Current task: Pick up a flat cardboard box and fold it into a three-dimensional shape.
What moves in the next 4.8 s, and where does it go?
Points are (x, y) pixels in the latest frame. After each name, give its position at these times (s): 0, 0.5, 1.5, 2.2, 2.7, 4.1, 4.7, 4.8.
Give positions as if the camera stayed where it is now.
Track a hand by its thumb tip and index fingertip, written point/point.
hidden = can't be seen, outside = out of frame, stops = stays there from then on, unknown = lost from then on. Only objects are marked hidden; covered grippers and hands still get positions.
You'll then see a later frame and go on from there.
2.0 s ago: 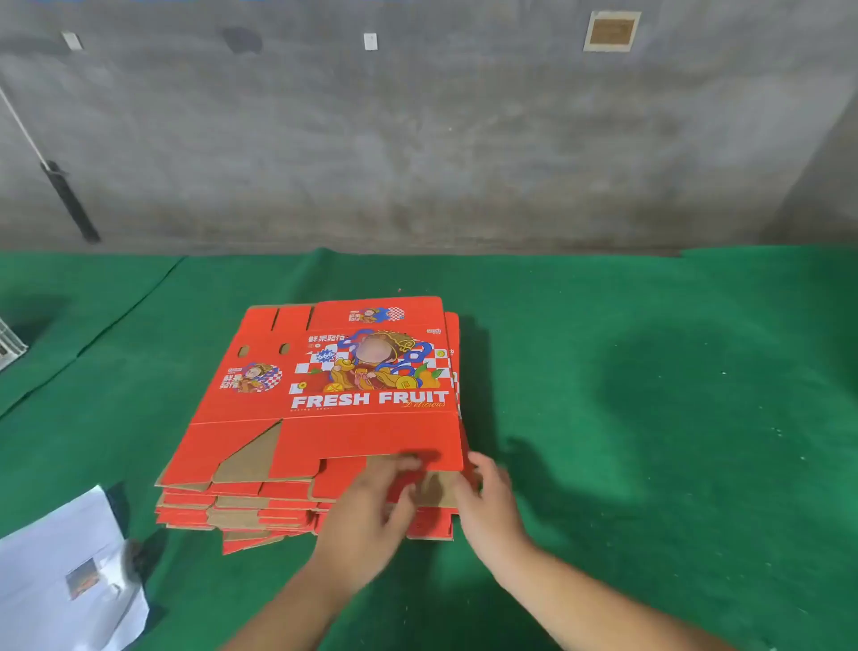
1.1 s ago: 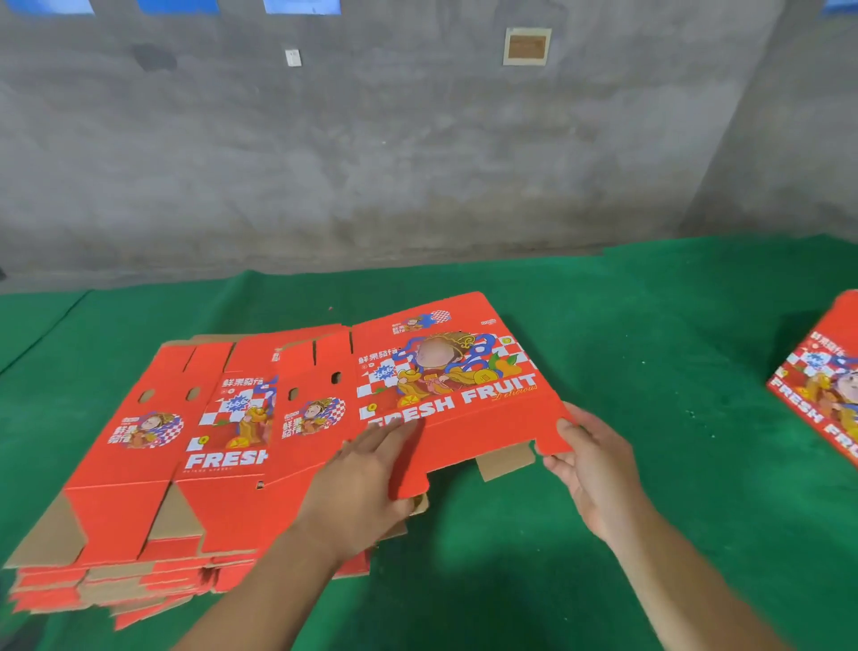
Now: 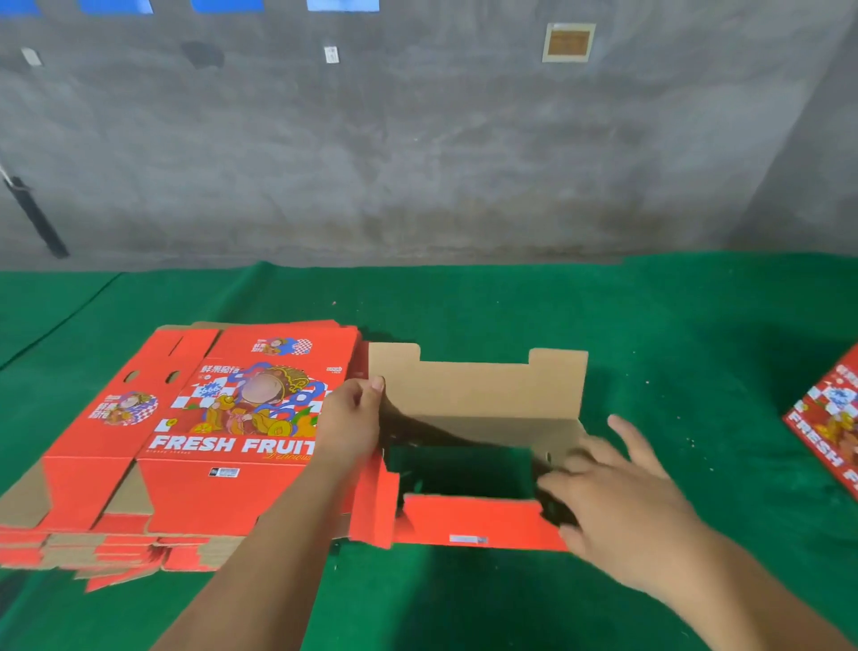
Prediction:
red Fresh Fruit cardboard box: (476, 443) (451, 403) (461, 499) (466, 508) (469, 508) (473, 545) (489, 528) (478, 493)
left hand: (373, 378)/(379, 401) (474, 483)/(473, 442) (367, 506)/(366, 437) (374, 460)/(372, 430) (389, 481)/(389, 457) (433, 491)/(440, 454) (358, 428)/(349, 429) (399, 450)/(431, 467)
right hand: (550, 512)/(531, 458) (469, 530)/(508, 426) (557, 511)/(540, 485) (561, 477)/(578, 505) (543, 495)/(561, 434) (522, 481)/(520, 457) (583, 443)/(587, 438) (593, 454)/(595, 466)

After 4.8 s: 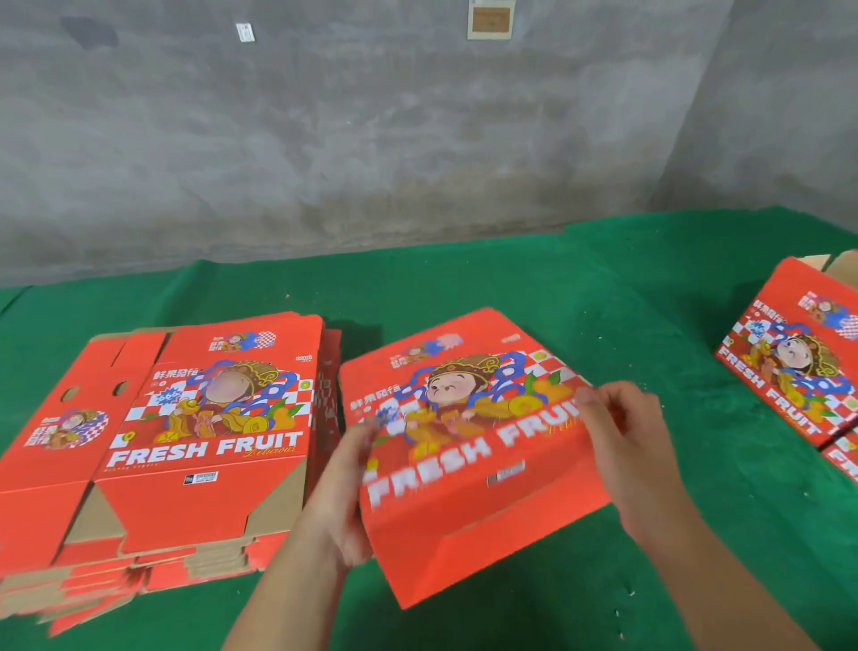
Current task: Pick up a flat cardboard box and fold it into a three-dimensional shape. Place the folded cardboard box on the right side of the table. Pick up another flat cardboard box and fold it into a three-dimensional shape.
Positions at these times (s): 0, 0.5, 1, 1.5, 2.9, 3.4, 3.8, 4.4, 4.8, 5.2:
red Fresh Fruit cardboard box: (476, 450) (470, 419) (451, 266) (484, 261) stops
red Fresh Fruit cardboard box: (161, 436) (161, 436) (161, 436) (180, 429) (531, 445) (502, 380) (479, 400) (457, 367) (476, 357) (494, 357)
left hand: (395, 421)/(426, 434) (392, 434)/(377, 399) (373, 325)/(360, 294) (306, 430)/(310, 382) (392, 427)/(390, 468) (399, 443)/(357, 418) (413, 390)/(435, 402) (473, 406)/(452, 377) (496, 405)/(452, 361) (413, 359)/(429, 385)
right hand: (581, 393)/(582, 406) (531, 470)/(532, 431) (494, 323)/(527, 313) (399, 435)/(402, 413) (621, 430)/(625, 421) (613, 411)/(619, 386) (556, 386)/(528, 380) (481, 441)/(497, 388) (488, 383)/(479, 339) (483, 397)/(463, 336)

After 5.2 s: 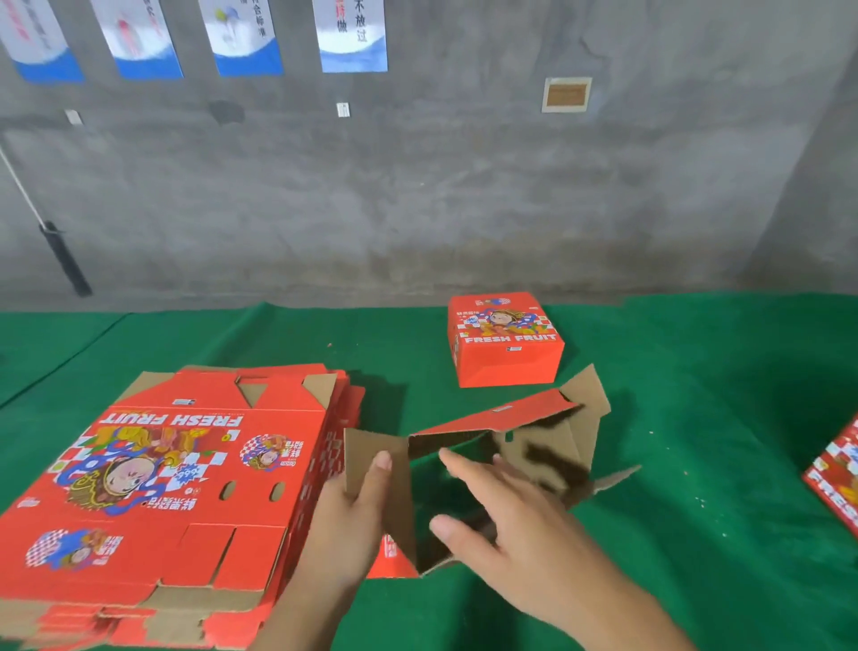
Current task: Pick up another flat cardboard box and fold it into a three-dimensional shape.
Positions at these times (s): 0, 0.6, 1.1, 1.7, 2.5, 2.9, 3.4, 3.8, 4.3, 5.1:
red Fresh Fruit cardboard box: (476, 463) (482, 561) (511, 601) (501, 614) (492, 619) (489, 609) (498, 623) (523, 578) (516, 487) (526, 482)
left hand: (386, 453)/(403, 481) (346, 467)/(358, 480) (380, 539)/(399, 455) (346, 561)/(337, 468) (437, 492)/(455, 487) (457, 536)/(441, 431) (462, 560)/(447, 514) (442, 493)/(422, 471) (440, 517)/(434, 498) (462, 521)/(440, 482)
right hand: (436, 521)/(436, 438) (510, 618)/(519, 479) (473, 543)/(515, 447) (562, 542)/(573, 507) (586, 556)/(593, 485) (561, 592)/(594, 501) (515, 580)/(542, 498) (622, 471)/(620, 456) (604, 536)/(619, 471) (587, 552)/(601, 511)

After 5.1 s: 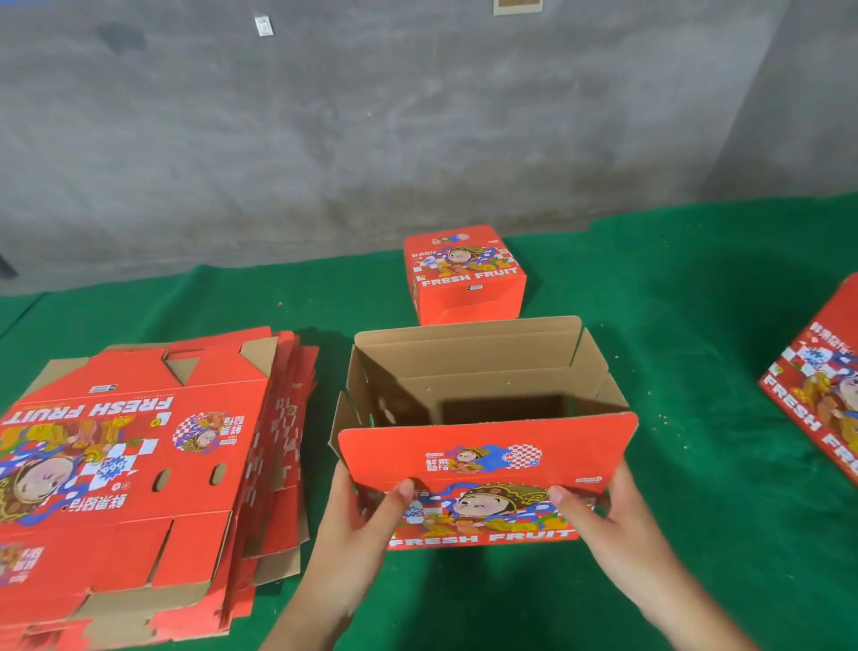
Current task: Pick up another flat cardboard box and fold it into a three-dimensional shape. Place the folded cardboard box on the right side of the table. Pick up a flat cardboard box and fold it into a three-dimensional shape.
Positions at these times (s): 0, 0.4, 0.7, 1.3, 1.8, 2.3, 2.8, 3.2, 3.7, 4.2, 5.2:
red Fresh Fruit cardboard box: (483, 432) (469, 391) (472, 170) (417, 335) stops
red Fresh Fruit cardboard box: (114, 470) (114, 470) (114, 470) (111, 478) (269, 430) (417, 379) (464, 396) (454, 415) (506, 547) (514, 541) (409, 456)
left hand: (412, 487)/(389, 445) (393, 434)/(380, 418) (383, 268)/(363, 245) (257, 455)/(241, 407) (373, 450)/(372, 383) (301, 419)/(277, 404) (300, 431)/(309, 434) (283, 418)/(302, 431) (408, 433)/(415, 400) (424, 459)/(396, 395) (317, 445)/(316, 434)
right hand: (550, 495)/(563, 452) (544, 453)/(545, 418) (551, 293)/(556, 251) (414, 471)/(411, 444) (376, 398)/(366, 400) (542, 368)/(528, 360) (596, 363)/(583, 363) (651, 353)/(591, 364) (512, 373)/(479, 411) (497, 422)/(483, 430) (475, 484)/(486, 416)

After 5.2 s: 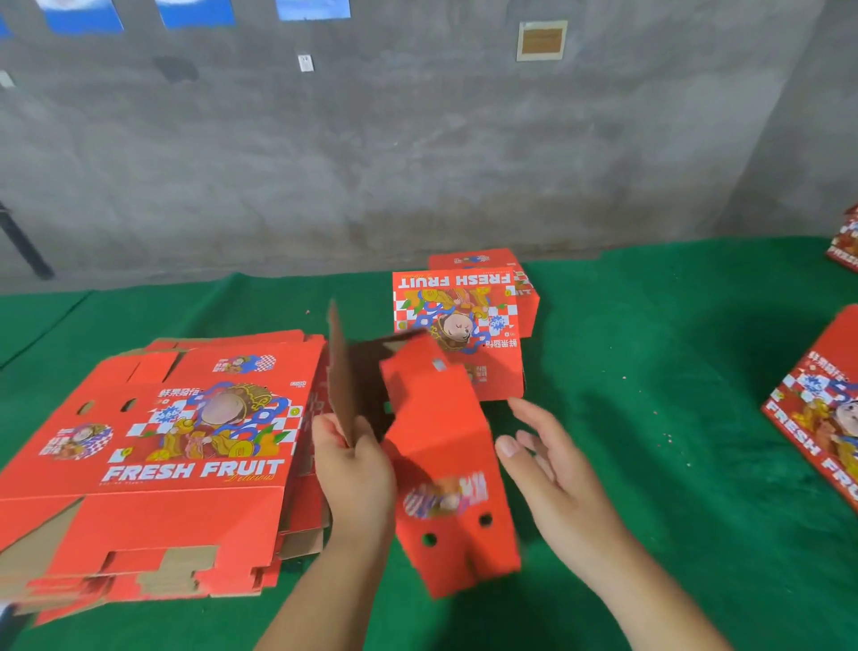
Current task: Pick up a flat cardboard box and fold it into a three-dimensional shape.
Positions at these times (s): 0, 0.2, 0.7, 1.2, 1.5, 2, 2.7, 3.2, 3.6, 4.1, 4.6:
red Fresh Fruit cardboard box: (429, 450) (415, 414) (454, 433) (453, 453) (463, 449) (470, 451) (468, 455) (476, 453) (476, 458) (471, 467) (474, 472)
left hand: (358, 422)/(360, 410) (394, 448)/(371, 443) (421, 419)/(365, 387) (365, 412)/(368, 392) (380, 443)/(385, 414) (391, 438)/(365, 398) (398, 458)/(368, 427) (397, 455)/(362, 413) (386, 451)/(357, 420) (386, 465)/(389, 430) (416, 449)/(414, 419)
right hand: (498, 450)/(506, 402) (462, 509)/(496, 416) (504, 463)/(524, 396) (541, 477)/(522, 440) (551, 478)/(527, 462) (556, 475)/(553, 421) (492, 400)/(521, 389) (529, 400)/(516, 377) (513, 394)/(516, 355) (511, 422)/(528, 398) (534, 437)/(565, 370)

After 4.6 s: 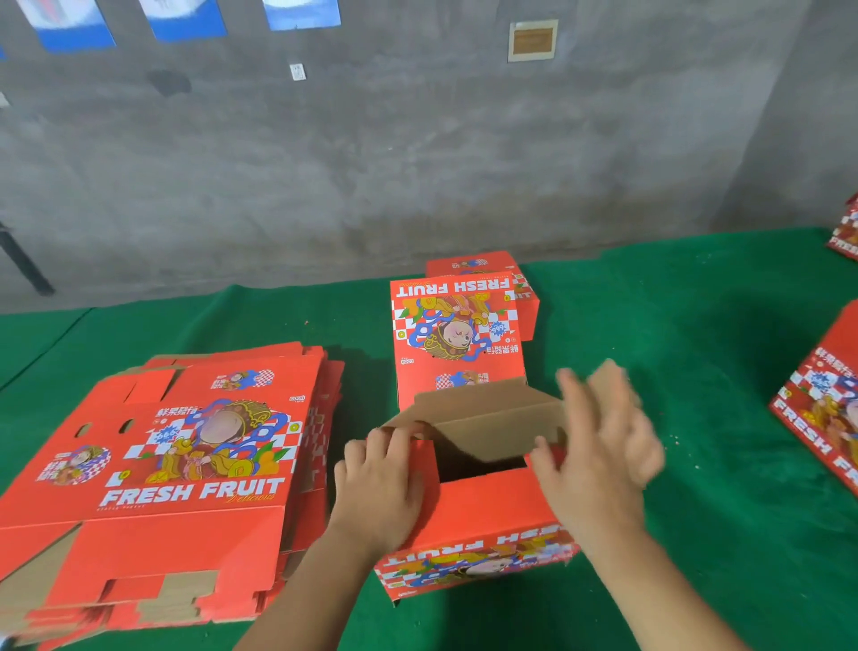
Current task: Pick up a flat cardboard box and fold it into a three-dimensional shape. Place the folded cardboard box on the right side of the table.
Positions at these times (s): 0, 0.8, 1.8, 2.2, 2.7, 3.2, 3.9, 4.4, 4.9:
red Fresh Fruit cardboard box: (476, 490) (482, 502) (484, 440) (463, 416) (477, 373) (476, 352) (480, 387) (480, 387) hidden
red Fresh Fruit cardboard box: (161, 477) (161, 477) (161, 477) (161, 477) (161, 477) (161, 477) (182, 475) (394, 385) (486, 442)
left hand: (417, 465)/(414, 433) (423, 438)/(408, 457) (383, 443)/(405, 428) (408, 475)/(379, 437) (429, 404)/(418, 376) (429, 416)/(422, 377) (272, 502)/(267, 452) (333, 509)/(307, 467) (234, 505)/(280, 506)
right hand: (538, 448)/(567, 379) (552, 413)/(534, 409) (579, 388)/(544, 396) (534, 454)/(551, 419) (516, 426)/(532, 388) (451, 436)/(441, 410) (316, 466)/(322, 464) (494, 378)/(489, 369) (637, 438)/(628, 445)

